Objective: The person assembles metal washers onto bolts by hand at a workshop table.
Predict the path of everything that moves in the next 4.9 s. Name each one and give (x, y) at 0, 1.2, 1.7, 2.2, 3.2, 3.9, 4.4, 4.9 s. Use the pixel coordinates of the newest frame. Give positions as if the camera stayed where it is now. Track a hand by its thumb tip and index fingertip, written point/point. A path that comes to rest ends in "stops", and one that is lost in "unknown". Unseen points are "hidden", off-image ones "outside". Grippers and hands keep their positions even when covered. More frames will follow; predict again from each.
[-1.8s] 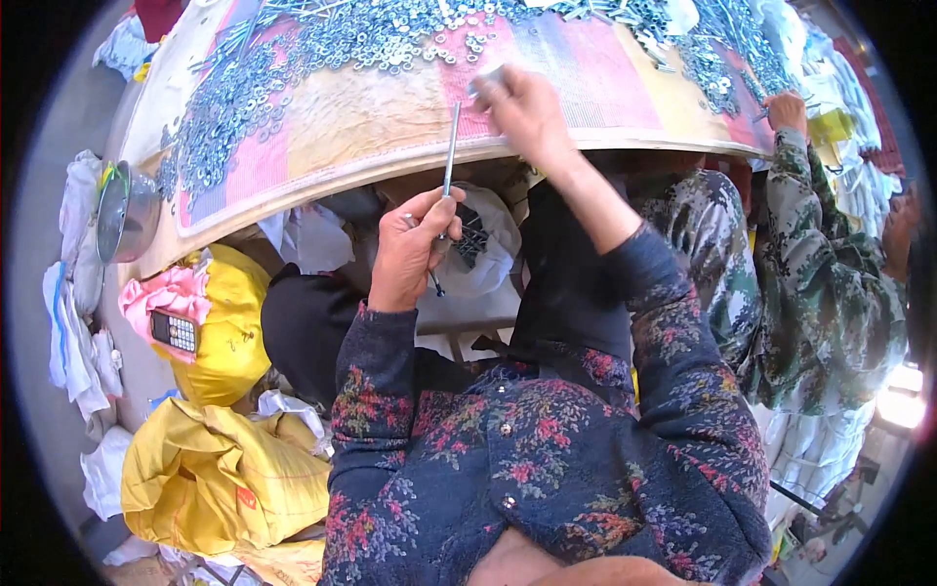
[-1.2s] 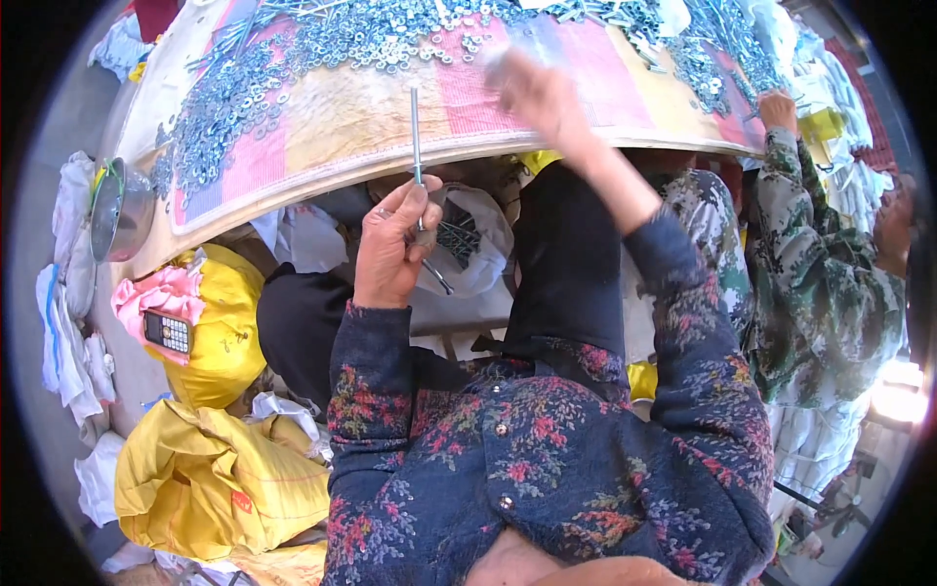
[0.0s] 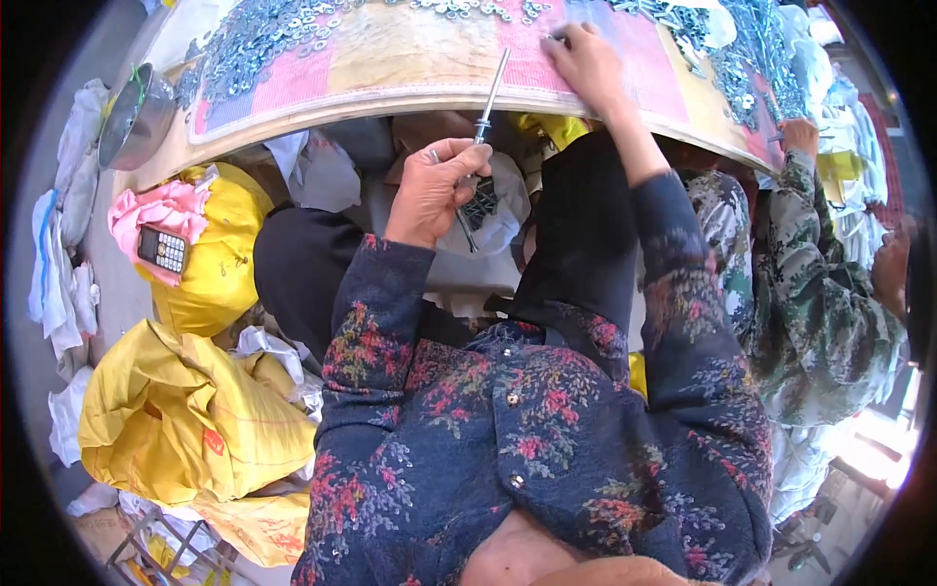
long steel bolt: (489, 110) (463, 104) (436, 92) (345, 127) (406, 100) hidden hidden hidden
long steel bolt: (467, 231) (454, 236) (428, 206) (375, 194) (428, 223) (449, 225) (517, 145) (504, 136)
left hand: (484, 149)/(483, 149) (454, 145)/(464, 148) (441, 130)/(437, 128) (359, 131)/(360, 129) (408, 136)/(419, 134) (471, 126)/(480, 140) (496, 179)/(508, 202) (497, 169)/(514, 174)
right hand: (551, 36)/(567, 33) (478, 42)/(478, 52) (463, 52)/(417, 83) (444, 103)/(395, 92) (413, 100)/(398, 112) (452, 158)/(458, 144) (598, 50)/(590, 63) (623, 12)/(626, 14)

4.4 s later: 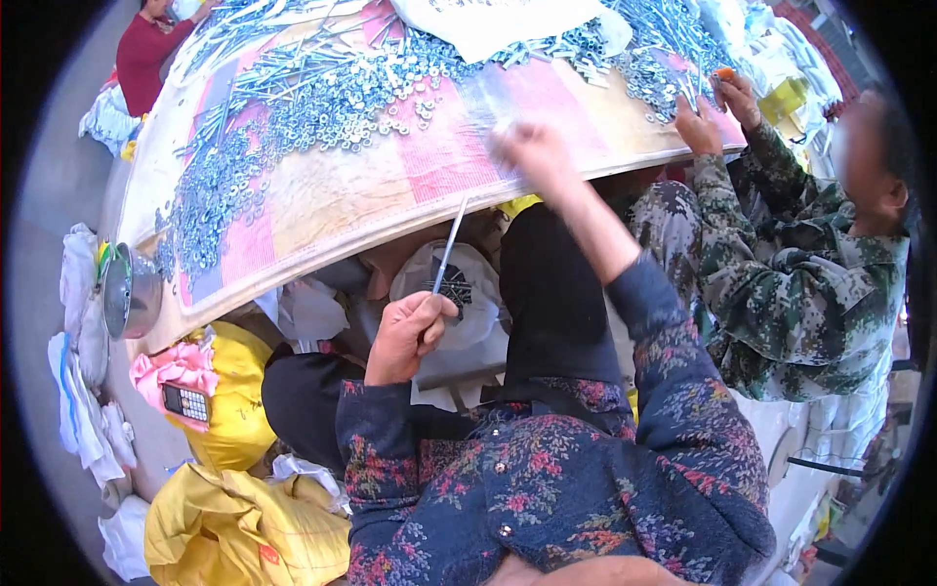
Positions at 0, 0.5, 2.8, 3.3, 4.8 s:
long steel bolt: (445, 259) (431, 255) (293, 269) (316, 269) (396, 238)
left hand: (435, 298)/(453, 312) (432, 290)/(451, 285) (308, 286)/(322, 279) (324, 289)/(344, 283) (404, 270)/(412, 273)
right hand: (493, 133)/(493, 145) (514, 69)/(520, 68) (284, 204)/(294, 197) (295, 205)/(302, 214) (393, 178)/(403, 182)

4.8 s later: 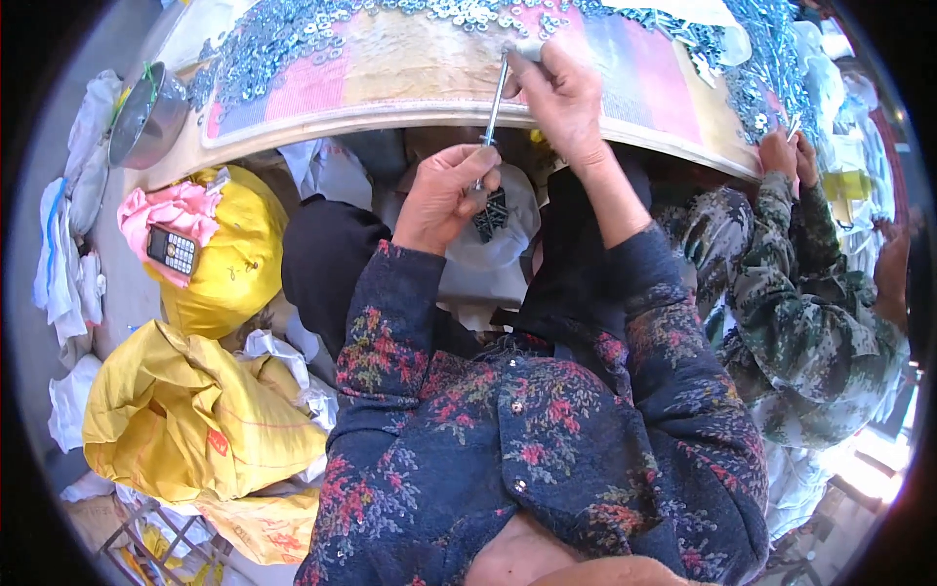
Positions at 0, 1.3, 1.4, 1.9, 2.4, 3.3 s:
long steel bolt: (492, 120) (419, 113) (400, 108) (379, 102) (355, 109) (366, 99)
left hand: (489, 154)/(494, 161) (433, 154)/(435, 153) (420, 148)/(421, 149) (401, 144)/(402, 141) (380, 155)/(381, 151) (413, 152)/(414, 149)
right hand: (514, 61)/(518, 71) (433, 112)/(441, 108) (455, 72)/(467, 70) (406, 157)/(402, 137) (346, 259)/(326, 238) (414, 172)/(414, 156)

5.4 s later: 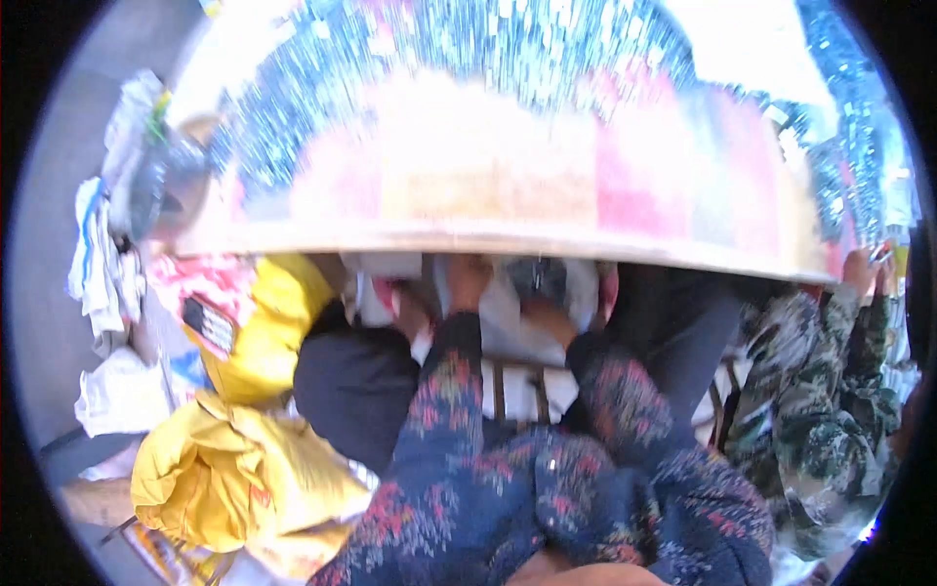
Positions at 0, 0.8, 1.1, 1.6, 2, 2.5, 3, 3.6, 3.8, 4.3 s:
bunch of long steel bolts: hidden outside outside outside outside outside (711, 18) outside outside (699, 9)
left hand: (501, 262)/(486, 243) (601, 308)/(601, 283) (599, 300)/(595, 283) (601, 300)/(600, 264) (601, 298)/(604, 267) (613, 309)/(611, 288) (674, 125)/(654, 84) outside outside (763, 28)/(758, 24)
right hand: (530, 311)/(533, 305) outside outside outside outside unknown

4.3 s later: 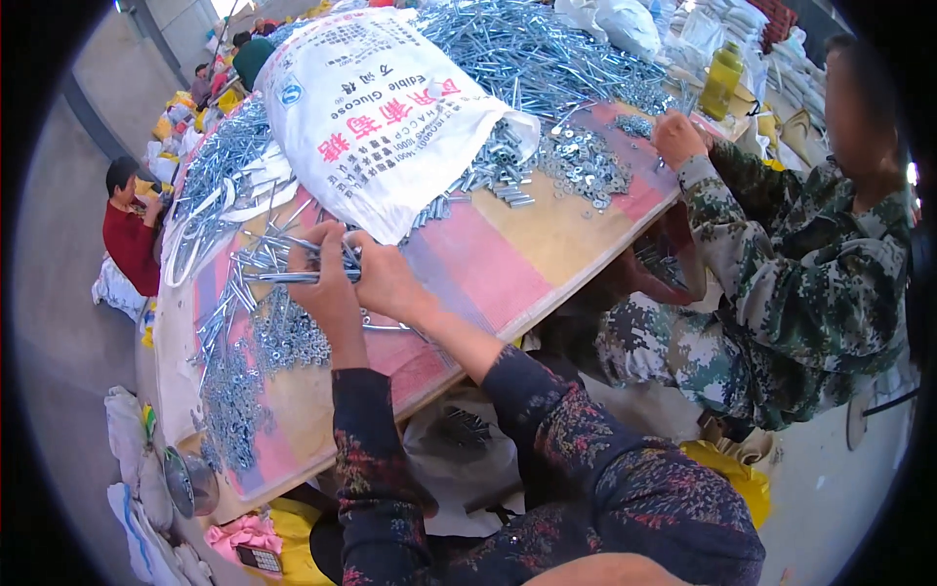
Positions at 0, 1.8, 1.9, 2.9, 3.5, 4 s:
bunch of long steel bolts: (310, 264) (336, 299) (341, 298) (253, 385) (277, 389) (443, 550)
left hand: (332, 230)/(332, 230) (321, 283)/(326, 268) (322, 285)/(324, 271) (257, 356)/(242, 354) (280, 365)/(279, 366) (452, 529)/(461, 510)
right hand: (344, 277)/(350, 244) (348, 332)/(363, 279) (345, 335)/(358, 277) (353, 331)/(350, 327) (327, 358)/(323, 354) (419, 481)/(418, 481)

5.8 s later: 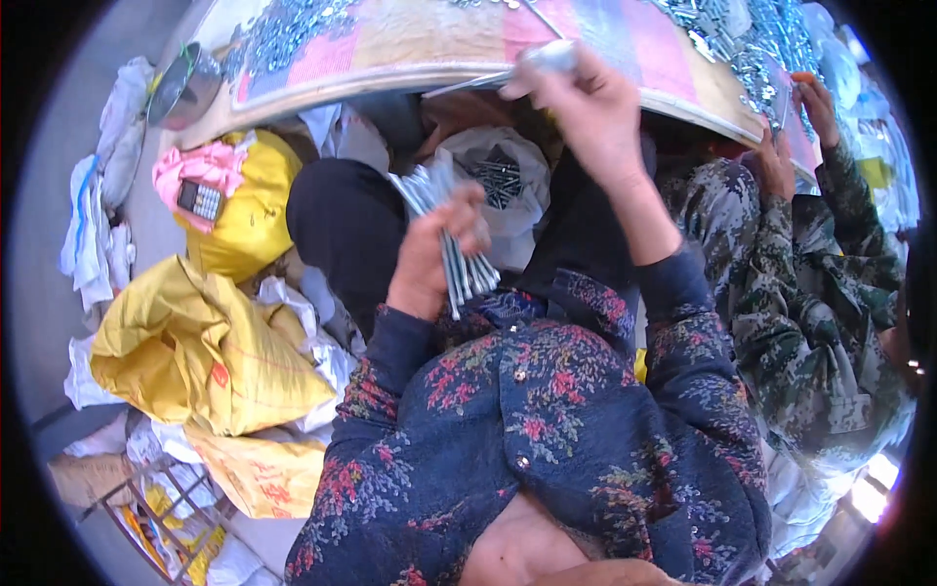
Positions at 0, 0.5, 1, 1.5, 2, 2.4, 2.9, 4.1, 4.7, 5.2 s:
bunch of long steel bolts: (447, 237) (401, 35) (386, 21) (396, 24) (491, 96) (475, 113) (463, 112) (362, 128) (338, 139) (368, 125)
long steel bolt: (476, 82) (543, 15) (529, 19) (537, 10) (571, 88) (528, 82) (521, 78) (386, 88) (352, 79) (396, 70)
left hand: (446, 193)/(472, 188) outside/(395, 3) (412, 9)/(407, 12) (419, 6)/(409, 8) (528, 101)/(529, 101) (510, 117)/(510, 118) (502, 113)/(498, 114) (377, 103)/(396, 94) (353, 109)/(363, 107) (397, 101)/(401, 100)
right hand: (521, 86)/(512, 78) (547, 28)/(564, 28) (543, 49)/(553, 42) (549, 41)/(556, 40) (606, 48)/(620, 61) (635, 16)/(633, 26) (650, 13)/(653, 11) (385, 56)/(391, 62) (400, 28)/(405, 17) (423, 13)/(433, 1)

